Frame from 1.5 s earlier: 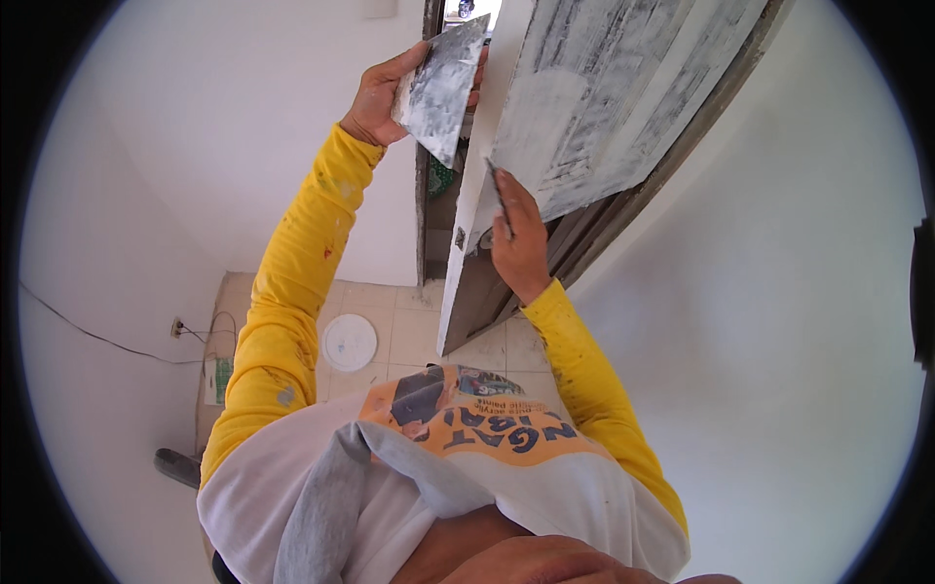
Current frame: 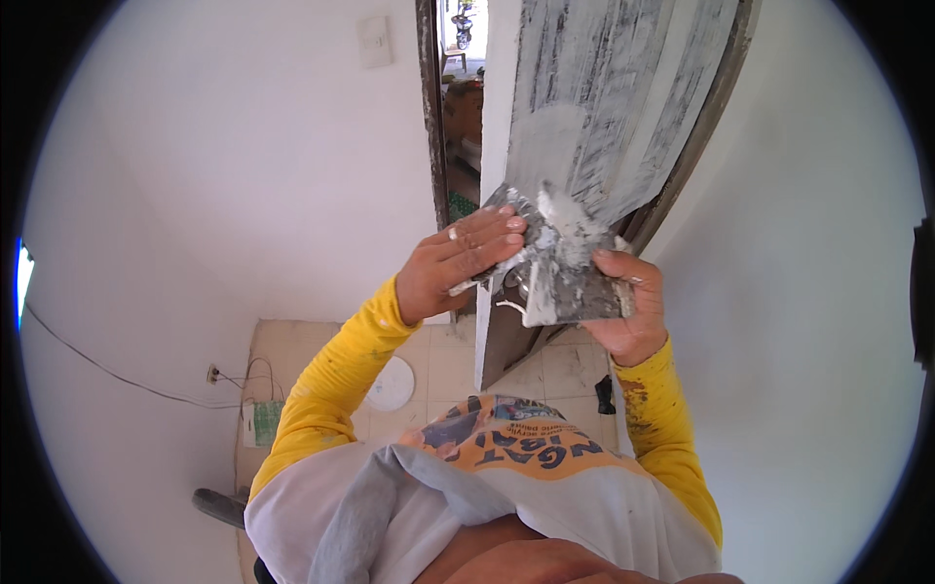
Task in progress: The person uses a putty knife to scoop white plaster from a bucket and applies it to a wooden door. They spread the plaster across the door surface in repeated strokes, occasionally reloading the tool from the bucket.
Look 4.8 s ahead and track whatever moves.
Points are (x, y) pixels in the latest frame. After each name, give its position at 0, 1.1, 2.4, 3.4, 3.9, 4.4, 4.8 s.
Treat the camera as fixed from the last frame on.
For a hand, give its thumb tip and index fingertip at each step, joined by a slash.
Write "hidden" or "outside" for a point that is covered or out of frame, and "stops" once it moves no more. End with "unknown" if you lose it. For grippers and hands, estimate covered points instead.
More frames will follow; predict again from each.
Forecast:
wide metal scraper blade: (504, 231) (447, 115) (445, 134) (436, 154) (450, 163) (450, 183) (451, 182)
dark metal putty scraper: (573, 266) (594, 121) (611, 106) (607, 114) (566, 140) (619, 81) (585, 39)
partly plastered wooden door: (584, 146) (580, 178) (582, 168) (583, 174) (602, 139) (596, 160) (623, 156)
left hand: (466, 278)/(522, 238) (412, 83)/(462, 64) (412, 103)/(459, 82) (406, 121)/(456, 98) (423, 137)/(467, 117) (423, 155)/(465, 132) (424, 153)/(466, 128)
right hand: (603, 280)/(592, 249) (583, 130)/(590, 104) (612, 112)/(607, 84) (590, 135)/(595, 93) (569, 169)/(572, 122) (618, 73)/(610, 70) (567, 84)/(584, 47)

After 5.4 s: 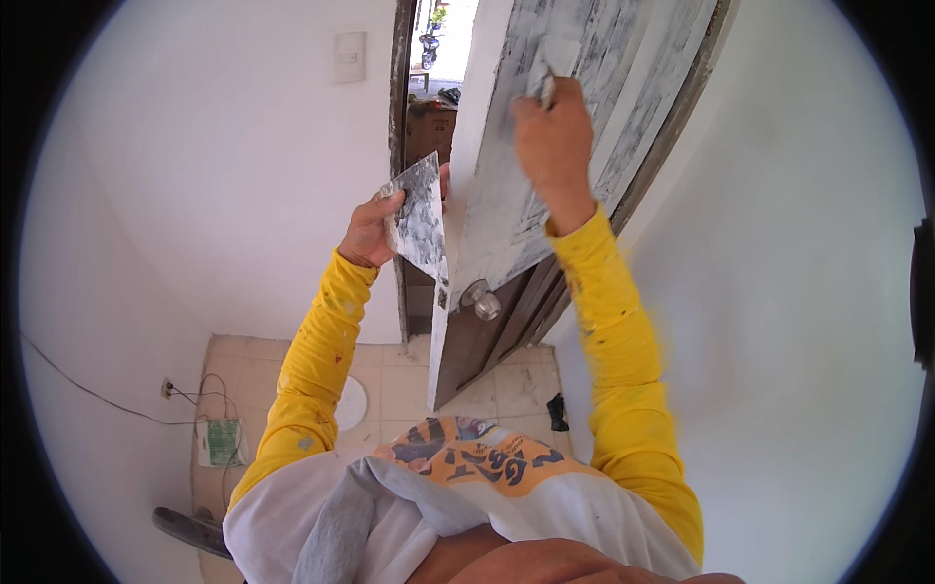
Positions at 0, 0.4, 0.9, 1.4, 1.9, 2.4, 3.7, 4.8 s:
wide metal scraper blade: (419, 219) (411, 220) (418, 233) (384, 224) (468, 248) (486, 237) (447, 222) (447, 231)
dark metal putty scraper: (549, 73) (575, 135) (519, 165) (551, 72) (535, 224) (549, 265) (520, 111) (587, 86)
partly plastered wooden door: (533, 197) (545, 184) (574, 154) (563, 150) (563, 150) (563, 150) (601, 156) (566, 183)
left hand: (398, 190)/(437, 166) (392, 195)/(431, 172) (399, 207)/(436, 187) (358, 209)/(380, 185) (432, 226)/(463, 210) (486, 273)/(505, 229) (427, 201)/(451, 170) (427, 217)/(449, 188)
right hand: (521, 103)/(538, 78) (565, 148)/(578, 114) (522, 192)/(518, 133) (546, 175)/(508, 157) (554, 263)/(518, 241) (591, 261)/(566, 230) (527, 142)/(526, 100) (585, 84)/(582, 81)

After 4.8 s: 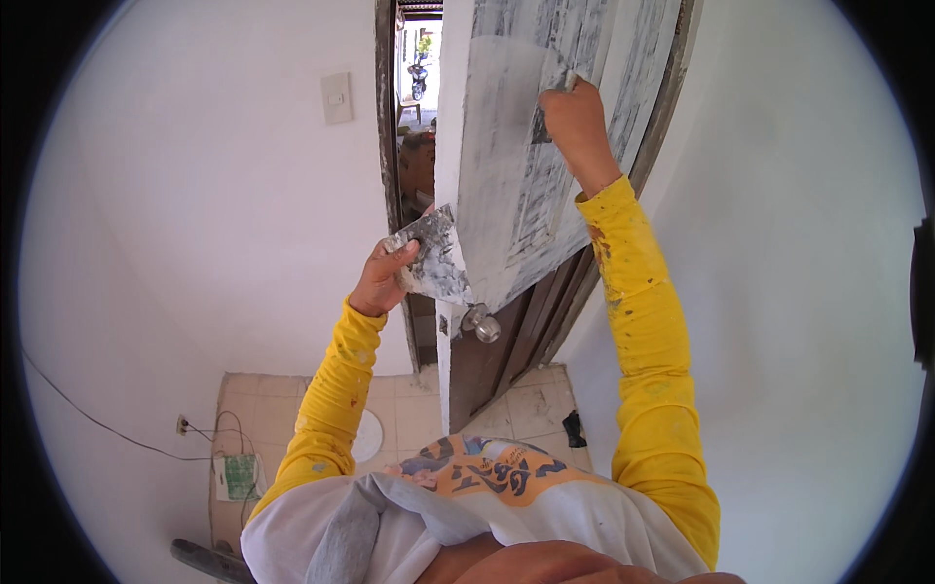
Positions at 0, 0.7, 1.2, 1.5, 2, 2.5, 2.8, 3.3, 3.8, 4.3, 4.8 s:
wide metal scraper blade: (434, 257) (428, 259) (437, 260) (423, 226) (406, 230) (435, 231) (434, 233) (431, 239) (441, 242) (438, 250) (438, 251)
dark metal putty scraper: (552, 99) (458, 123) (482, 107) (466, 250) (496, 262) (572, 82) (554, 67) (531, 71) (531, 63) (552, 64) (528, 102)
partly plastered wooden door: (541, 197) (556, 174) (576, 150) (545, 149) (545, 149) (537, 185) (534, 190) (528, 187) (534, 183) (534, 177) (524, 192)
left hand: (413, 245)/(433, 216) (410, 247)/(430, 222) (418, 245)/(433, 212) (400, 226)/(432, 209) (418, 242)/(405, 210) (415, 217)/(431, 189) (415, 220)/(433, 194) (411, 226)/(427, 197) (426, 226)/(437, 195) (424, 238)/(428, 201) (423, 240)/(430, 205)
right hand: (550, 98)/(548, 96) (456, 156)/(464, 103) (492, 132)/(475, 83) (507, 275)/(448, 263) (532, 238)/(507, 230) (575, 73)/(566, 70) (552, 67)/(547, 71) (532, 82)/(532, 80) (518, 48)/(519, 49) (537, 65)/(531, 37) (527, 122)/(514, 83)

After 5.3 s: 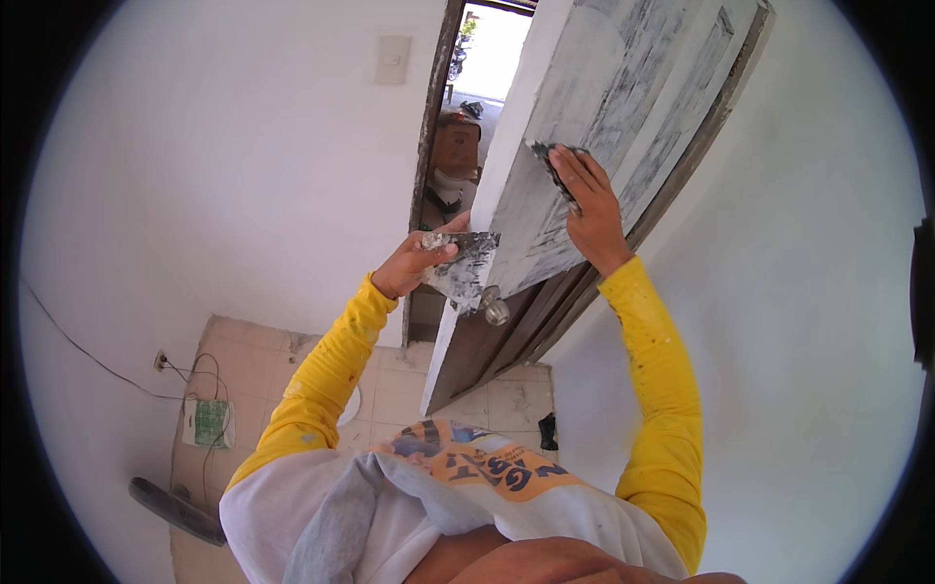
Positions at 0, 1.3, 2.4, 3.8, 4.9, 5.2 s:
wide metal scraper blade: (465, 266) (399, 337) (463, 548) (401, 387) (419, 240) (418, 236)
dark metal putty scraper: (555, 166) (613, 288) (487, 435) (424, 394) (479, 318) (461, 316)
partly plastered wooden door: (562, 212) (555, 217) (555, 217) (555, 217) (518, 266) (517, 278)
left hand: (455, 248)/(470, 225) (363, 326)/(387, 318) (446, 567)/(442, 550) (399, 377)/(382, 363) (418, 193)/(465, 210) (418, 189)/(455, 207)
right hand: (576, 197)/(554, 152) (615, 305)/(610, 281) (502, 439)/(479, 434) (446, 407)/(419, 401) (473, 325)/(493, 307) (439, 325)/(476, 311)

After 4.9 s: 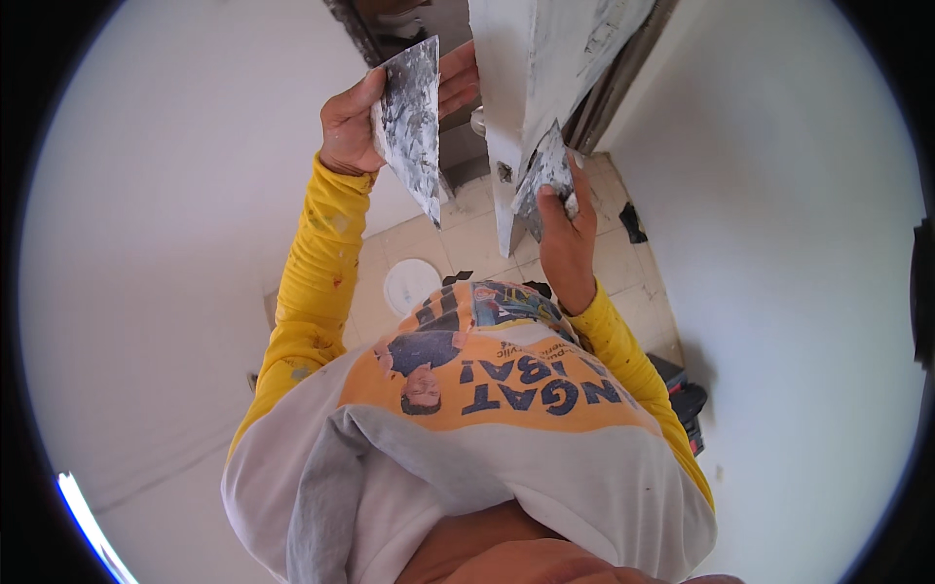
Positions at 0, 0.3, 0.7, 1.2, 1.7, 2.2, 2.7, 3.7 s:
dark metal putty scraper: (545, 175) (524, 188) (532, 186) (531, 187) (513, 176) (533, 167) (509, 175) (559, 129)
partly plastered wooden door: (548, 80) (553, 95) (555, 90) (557, 85) (560, 81) (559, 73) (559, 72) (557, 61)
right hand: (543, 189)/(555, 152) (501, 212)/(541, 173) (527, 199)/(548, 163) (532, 180)/(538, 157) (475, 195)/(515, 159) (533, 154)/(531, 128) (481, 193)/(523, 158) (565, 140)/(571, 108)

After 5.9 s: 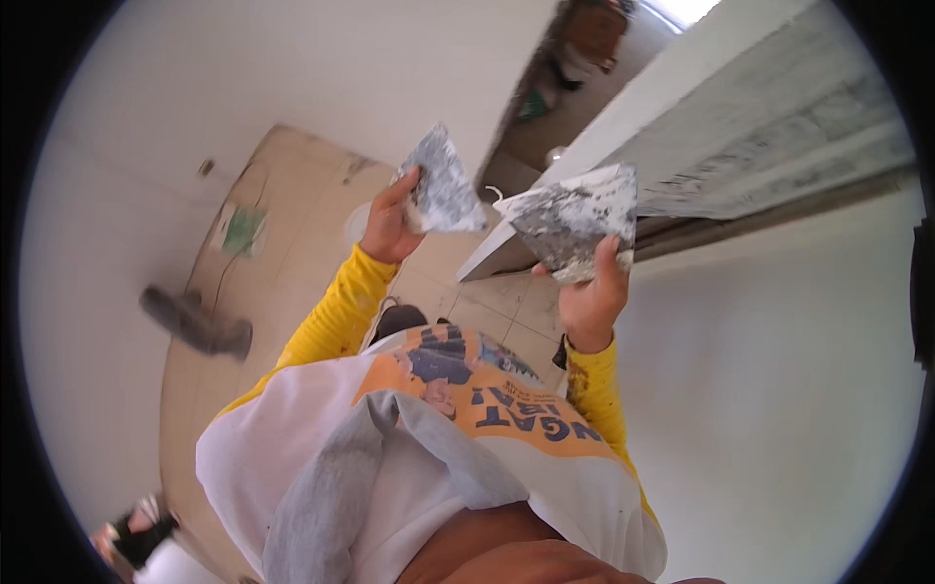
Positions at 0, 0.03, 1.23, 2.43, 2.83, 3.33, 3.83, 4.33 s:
wide metal scraper blade: (441, 185) (432, 186) (453, 307) (377, 370) (390, 349) (420, 339) (412, 325) (418, 335)
dark metal putty scraper: (573, 219) (565, 216) (485, 198) (383, 333) (392, 337) (404, 313) stops
left hand: (407, 175)/(431, 166) (396, 175)/(420, 164) (443, 340)/(428, 323) (375, 386)/(367, 377) (388, 357)/(386, 352) (402, 349)/(410, 344) (392, 337)/(403, 342) (398, 336)/(406, 339)
right hand: (604, 246)/(576, 225) (599, 238)/(570, 217) (498, 172)/(480, 179) (399, 312)/(385, 329) (401, 323)/(392, 336) (397, 312)/(391, 309) stops

